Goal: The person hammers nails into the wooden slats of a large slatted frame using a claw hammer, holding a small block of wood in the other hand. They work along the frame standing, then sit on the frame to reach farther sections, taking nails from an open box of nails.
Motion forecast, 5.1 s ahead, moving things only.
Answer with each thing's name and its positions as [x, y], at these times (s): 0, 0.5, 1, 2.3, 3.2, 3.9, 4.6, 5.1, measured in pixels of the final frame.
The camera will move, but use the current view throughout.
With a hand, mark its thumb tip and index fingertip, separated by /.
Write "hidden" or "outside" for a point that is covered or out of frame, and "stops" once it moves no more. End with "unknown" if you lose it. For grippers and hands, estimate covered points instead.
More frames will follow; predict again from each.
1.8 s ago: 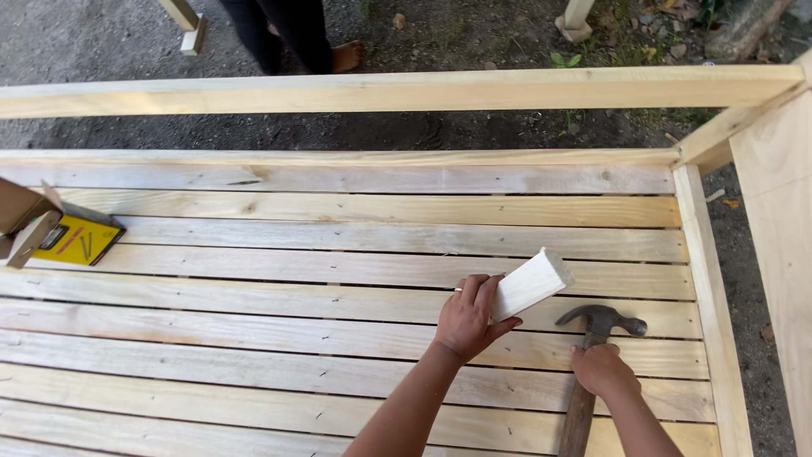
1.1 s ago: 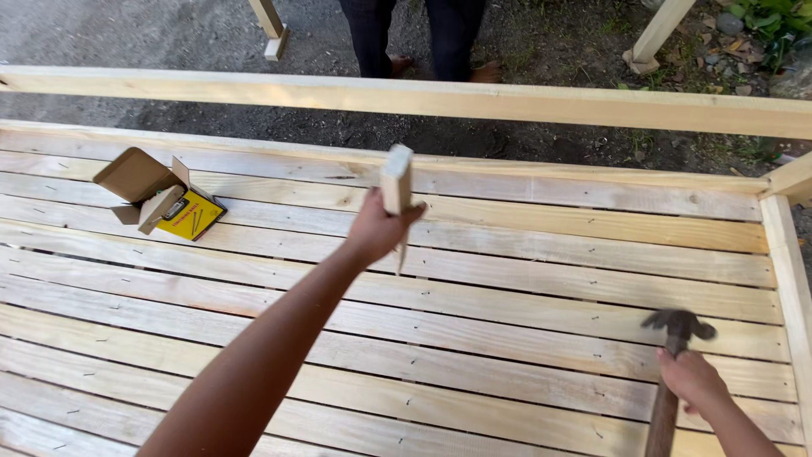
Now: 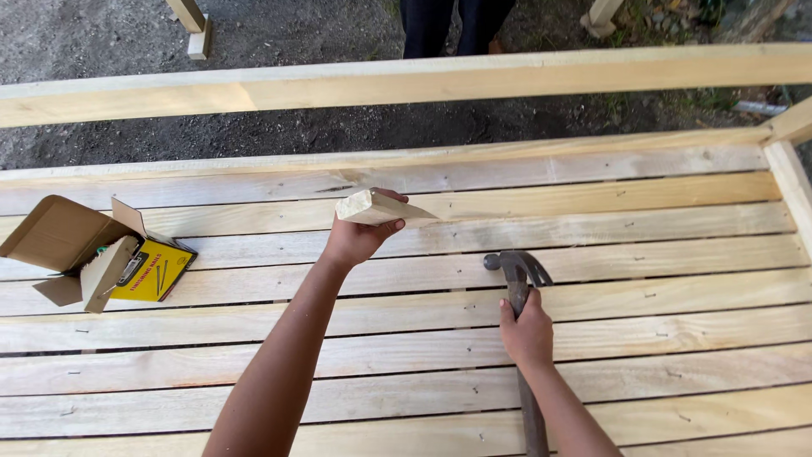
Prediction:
claw hammer: [523, 330] [519, 339] [501, 315] [514, 355] [571, 265] [400, 318] [437, 335] [439, 390]
wooden wedge block: [378, 208] [364, 226] [378, 283] [372, 263] [398, 266] [245, 436] [259, 402] [285, 445]
left hand: [406, 222]/[402, 202] [397, 238]/[392, 217] [412, 302]/[405, 279] [397, 272]/[389, 256] [423, 287]/[414, 262] [277, 453]/[246, 448] [285, 428]/[261, 410] outside/[285, 439]
right hand: [505, 302]/[523, 301] [496, 295]/[520, 290] [481, 277]/[501, 275] [486, 323]/[508, 312] [481, 271]/[485, 256] [341, 384]/[334, 367] [371, 374]/[370, 363] [369, 393]/[375, 377]

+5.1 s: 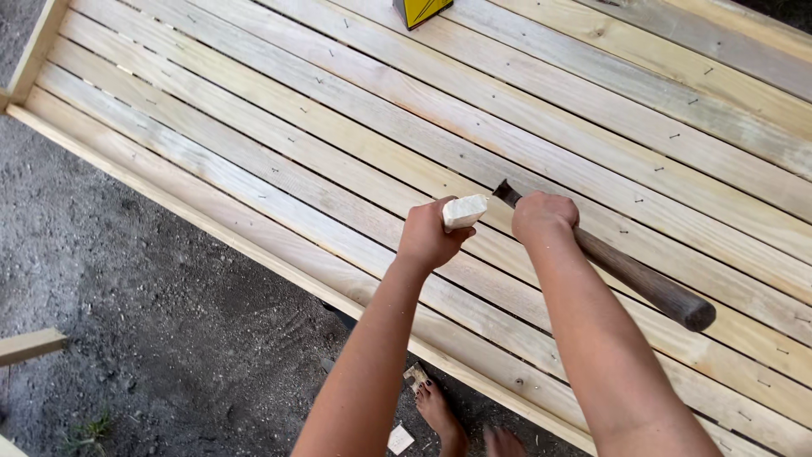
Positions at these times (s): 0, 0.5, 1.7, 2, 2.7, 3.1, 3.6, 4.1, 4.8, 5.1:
claw hammer: [590, 249] [593, 295] [538, 249] [537, 247] [519, 353] [515, 341] [509, 348] outside outside outside
wooden wedge block: [463, 212] [503, 211] [464, 220] [499, 272] [452, 329] [471, 330] [447, 317] [461, 319] [516, 353] [523, 337]
left hand: [473, 229]/[464, 209] [495, 235]/[493, 216] [474, 244]/[465, 224] [492, 282]/[497, 259] [469, 336]/[469, 307] [490, 332]/[485, 310] [468, 323]/[462, 299] [487, 333]/[479, 307] [531, 370]/[539, 346] [539, 361]/[543, 336]
right hand: [530, 219]/[533, 213] [534, 240]/[541, 235] [531, 252]/[547, 257] [532, 259]/[550, 268] [508, 362]/[524, 374] [504, 355]/[519, 364] [500, 367]/[514, 372] [578, 401]/[584, 410] [581, 428]/[584, 435] [582, 420]/[588, 428]

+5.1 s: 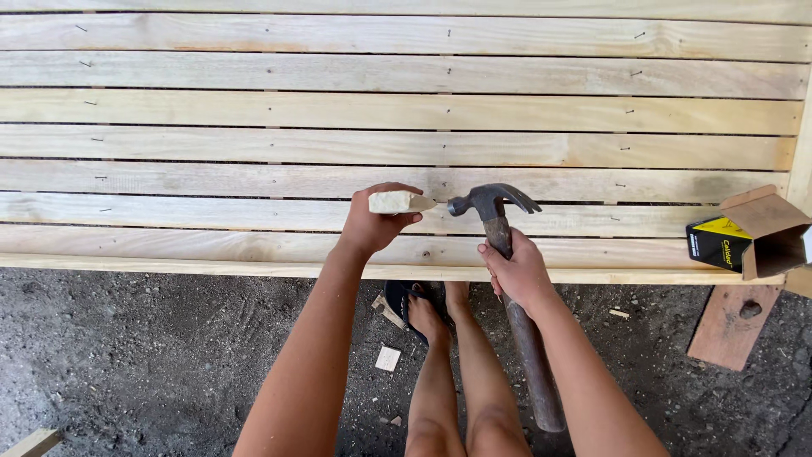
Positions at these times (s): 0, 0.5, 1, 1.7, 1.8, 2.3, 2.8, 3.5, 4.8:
claw hammer: [513, 289] [529, 244] [504, 247] [525, 262] [520, 274] [470, 277] [477, 264] [482, 279] [503, 251]
wooden wedge block: [398, 202] [406, 207] [427, 199] [431, 197] [432, 200] [431, 196] [435, 181] [437, 182] [398, 198]
left hand: [421, 216]/[416, 192] [418, 219]/[420, 194] [432, 211]/[427, 187] [433, 209]/[428, 186] [431, 211]/[428, 188] [429, 208]/[425, 185] [433, 203]/[425, 179] [437, 203]/[429, 180] [411, 211]/[411, 192]
right hand: [480, 247]/[489, 252] [497, 208]/[508, 218] [481, 247]/[490, 232] [503, 254]/[514, 253] [503, 263]/[512, 264] [456, 262]/[472, 248] [457, 251]/[461, 261] [469, 267]/[483, 264] [491, 226]/[512, 222]

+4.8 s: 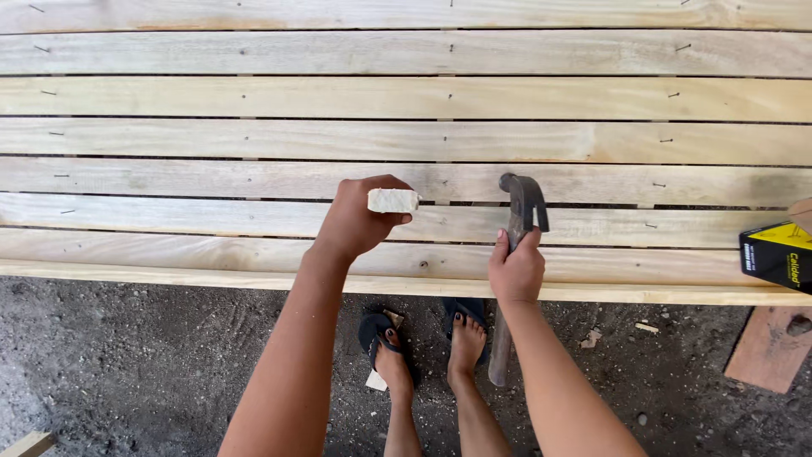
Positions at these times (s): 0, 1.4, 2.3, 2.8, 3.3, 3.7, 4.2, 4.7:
claw hammer: [515, 260] [511, 258] [535, 244] [630, 265] [508, 254] [570, 270] [516, 257] [519, 255]
wooden wedge block: [392, 201] [421, 156] [441, 169] [453, 168] [440, 174] [444, 175] [446, 173] [450, 171]
left hand: [407, 216]/[407, 194] [430, 176]/[421, 149] [439, 178]/[440, 153] [442, 178]/[444, 154] [434, 184]/[438, 160] [436, 183]/[439, 159] [432, 178]/[443, 155] [427, 178]/[438, 154]
right hand: [502, 232]/[527, 227] [498, 236]/[524, 229] [515, 254]/[524, 228] [563, 260]/[568, 241] [484, 249]/[502, 232] [526, 281]/[535, 267] [481, 258]/[496, 269] [486, 257]/[506, 263]

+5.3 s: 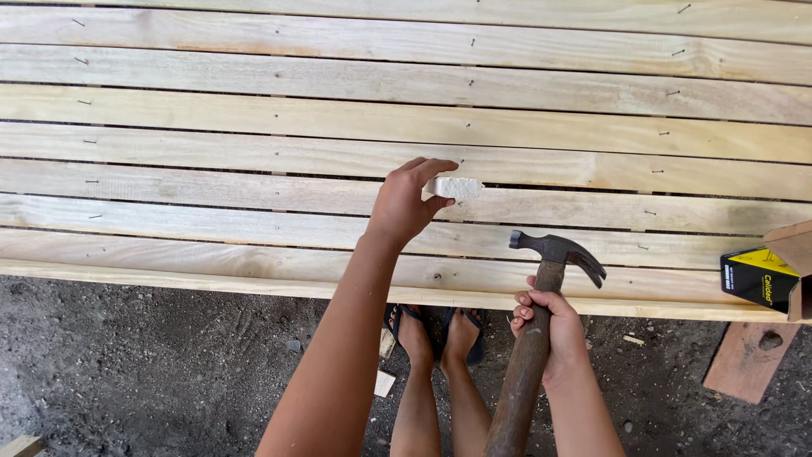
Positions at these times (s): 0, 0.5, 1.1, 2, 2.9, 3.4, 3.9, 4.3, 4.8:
claw hammer: [535, 328] [639, 304] [572, 289] [477, 250] [497, 249] [512, 248] [500, 255] [495, 266] [508, 254]
right hand: [533, 288]/[529, 277] [610, 361]/[558, 317] [561, 333]/[524, 298] [471, 238]/[469, 253] [494, 233]/[484, 250] [504, 251]/[494, 264] [495, 249]/[484, 265] [496, 243]/[485, 264] [499, 241]/[496, 256]

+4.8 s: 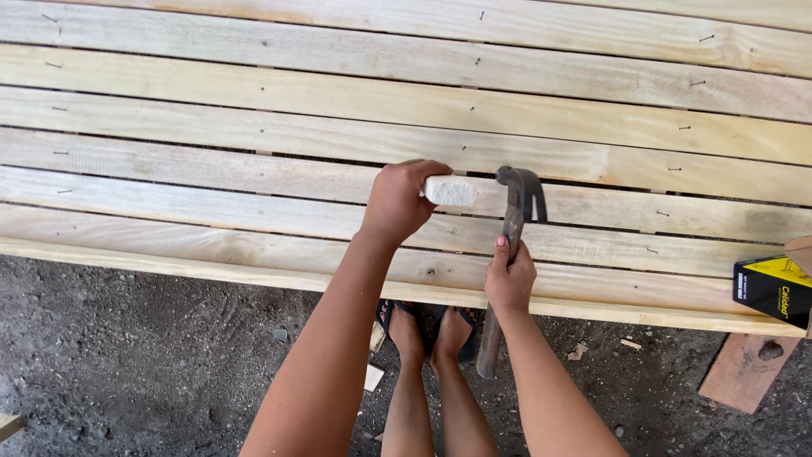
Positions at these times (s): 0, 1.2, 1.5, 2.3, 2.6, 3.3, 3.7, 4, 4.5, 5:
claw hammer: [510, 251] [499, 262] [504, 258] [510, 173] [512, 179] [516, 175] [514, 178] [514, 178] [511, 182] [513, 189]
wooden wedge block: [450, 192] [353, 194] [338, 174] [349, 190] [327, 160] [335, 180] [314, 131] [350, 97] [405, 128] [463, 158]
left hand: [443, 197]/[450, 167] [420, 175]/[387, 167] [396, 166]/[372, 162] [409, 170]/[380, 163] [363, 157]/[366, 161] [394, 164]/[370, 153] [371, 130]/[345, 118] [414, 114]/[381, 102] [448, 136]/[416, 126] [465, 150]/[440, 130]
right hand: [501, 237]/[496, 253] [489, 247]/[492, 261] [491, 243]/[492, 255] [500, 151]/[505, 173] [501, 155]/[506, 173] [504, 157]/[507, 178] [501, 157]/[508, 179] [502, 158]/[508, 182] [498, 162]/[504, 184] [502, 173]/[508, 184]

